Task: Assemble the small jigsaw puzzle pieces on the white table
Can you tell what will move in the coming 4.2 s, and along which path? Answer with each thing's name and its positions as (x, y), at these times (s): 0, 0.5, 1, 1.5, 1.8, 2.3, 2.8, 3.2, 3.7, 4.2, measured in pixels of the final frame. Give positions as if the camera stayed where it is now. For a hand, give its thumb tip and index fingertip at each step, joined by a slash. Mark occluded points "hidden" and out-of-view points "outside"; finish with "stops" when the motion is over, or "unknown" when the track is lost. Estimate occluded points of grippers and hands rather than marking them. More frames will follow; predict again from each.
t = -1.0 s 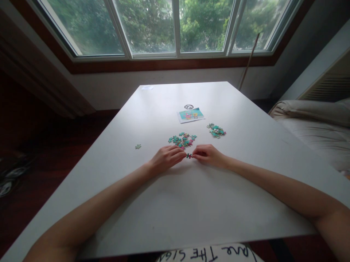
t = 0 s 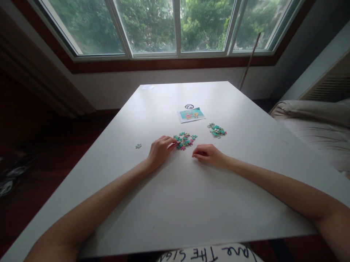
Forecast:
pale green puzzle piece: (138, 146) (142, 145) (145, 145) (146, 144) (146, 144) (146, 143) (164, 148) (194, 156) (194, 154) (196, 151)
left hand: (176, 144)/(177, 144) (155, 139)/(154, 136) (145, 146)/(140, 144) (144, 145)/(142, 144) (144, 145)/(142, 144) (144, 145)/(142, 143) (162, 148)/(159, 148) (193, 157)/(189, 157) stops

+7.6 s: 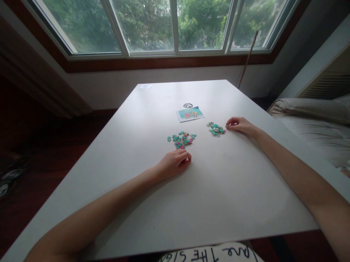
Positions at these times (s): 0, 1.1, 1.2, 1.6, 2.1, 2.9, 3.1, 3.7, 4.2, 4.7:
pile of teal and pink puzzle pieces: (182, 140) (182, 140) (182, 140) (181, 135) (160, 132) (157, 129) (165, 125) hidden hidden (166, 117)
pile of green and turquoise puzzle pieces: (216, 130) (216, 130) (216, 130) (216, 130) (219, 128) hidden hidden hidden hidden (208, 132)
left hand: (187, 161)/(189, 163) (204, 164)/(209, 160) (208, 167)/(215, 157) (213, 147)/(211, 134) (188, 132)/(185, 123) (180, 123)/(179, 119) (176, 125)/(174, 122) (181, 124)/(182, 120) (173, 117)/(174, 113) (196, 130)/(200, 126)
right hand: (226, 128)/(227, 126) (240, 120)/(236, 122) (239, 121)/(235, 123) (238, 120)/(233, 122) (226, 120)/(222, 115) (207, 130)/(200, 125) (208, 129)/(201, 125) (209, 129)/(202, 125) (207, 130)/(201, 124) (210, 125)/(209, 123)

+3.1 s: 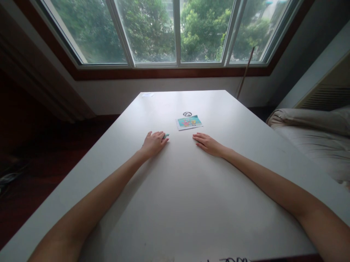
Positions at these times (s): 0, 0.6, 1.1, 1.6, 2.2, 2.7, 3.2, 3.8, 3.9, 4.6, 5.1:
left hand: (167, 139)/(167, 136) (172, 138)/(174, 133) (166, 130)/(168, 126) (186, 145)/(190, 140) (186, 146)/(190, 145) (189, 151)/(198, 148) (190, 152)/(199, 149) (191, 154)/(198, 144) (191, 153)/(197, 144) (186, 143)/(190, 140) (186, 143)/(191, 141)
right hand: (197, 144)/(191, 139) (198, 144)/(192, 139) (196, 144)/(191, 138) (198, 139)/(199, 138) (196, 146)/(195, 148) (202, 133)/(201, 134) (201, 137)/(200, 135) (198, 144)/(192, 134) (199, 141)/(193, 133) (199, 142)/(194, 139) (199, 141)/(195, 139)

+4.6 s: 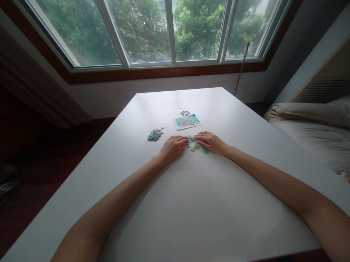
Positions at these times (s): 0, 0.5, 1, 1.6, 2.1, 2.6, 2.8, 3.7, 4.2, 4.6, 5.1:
left hand: (185, 144)/(189, 141) (185, 145)/(190, 142) (187, 147)/(192, 141) (186, 146)/(188, 138) (187, 147)/(191, 139) (188, 149)/(198, 145) (190, 151)/(199, 151) (188, 148)/(193, 144) (194, 159)/(205, 153) (200, 163)/(207, 155) (200, 160)/(204, 151)
right hand: (198, 142)/(193, 140) (198, 141)/(194, 140) (197, 144)/(191, 138) (197, 144)/(192, 140) (197, 145)/(191, 140) (202, 137)/(198, 138) (203, 136)/(200, 140) (199, 148)/(193, 149) (205, 130)/(206, 140) (203, 131)/(202, 140) (203, 136)/(199, 143)

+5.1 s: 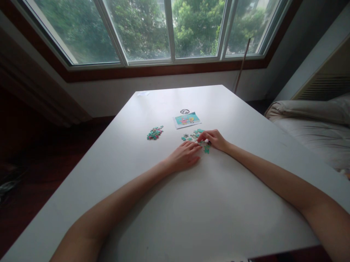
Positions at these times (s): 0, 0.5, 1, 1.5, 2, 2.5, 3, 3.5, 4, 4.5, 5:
pink puzzle piece: hidden hidden (209, 141) (209, 141) (205, 139) (204, 141) (206, 142) (205, 143) (206, 142) (204, 140) (196, 146)
left hand: (200, 158)/(204, 149) (199, 156)/(199, 144) (198, 158)/(207, 152) (199, 160)/(204, 152) (200, 161)/(205, 151) (200, 161)/(206, 150) (200, 161)/(205, 149) (199, 159)/(204, 153) (198, 158)/(202, 153) (198, 158)/(203, 151) (196, 148)/(196, 144)
right hand: (203, 133)/(199, 141) (202, 132)/(202, 140) (206, 126)/(209, 133) (210, 143)/(209, 138) (207, 142)/(204, 139) (205, 144)/(205, 140) (207, 144)/(204, 141) (207, 136)/(206, 135) (207, 145)/(205, 141) (208, 141)/(208, 139) (198, 146)/(200, 143)

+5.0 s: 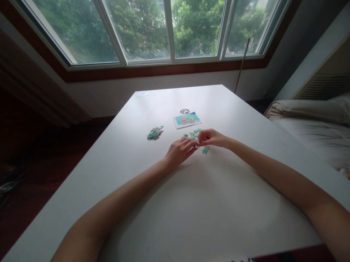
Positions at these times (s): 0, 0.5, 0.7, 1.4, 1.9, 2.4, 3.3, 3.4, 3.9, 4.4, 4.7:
pink puzzle piece: (196, 146) (173, 129) (161, 133) hidden hidden hidden hidden hidden hidden hidden hidden
left hand: (196, 149)/(197, 144) (172, 131)/(172, 131) (160, 129)/(160, 130) (170, 135)/(173, 135) stops
right hand: (198, 146)/(200, 143) (209, 126)/(211, 127) (211, 125)/(213, 127) (207, 137)/(207, 136) (214, 129)/(209, 129) (212, 131)/(207, 132) (210, 134)/(204, 135) (210, 134)/(205, 135) (212, 132)/(206, 134) (208, 131)/(206, 133) (212, 130)/(207, 131)

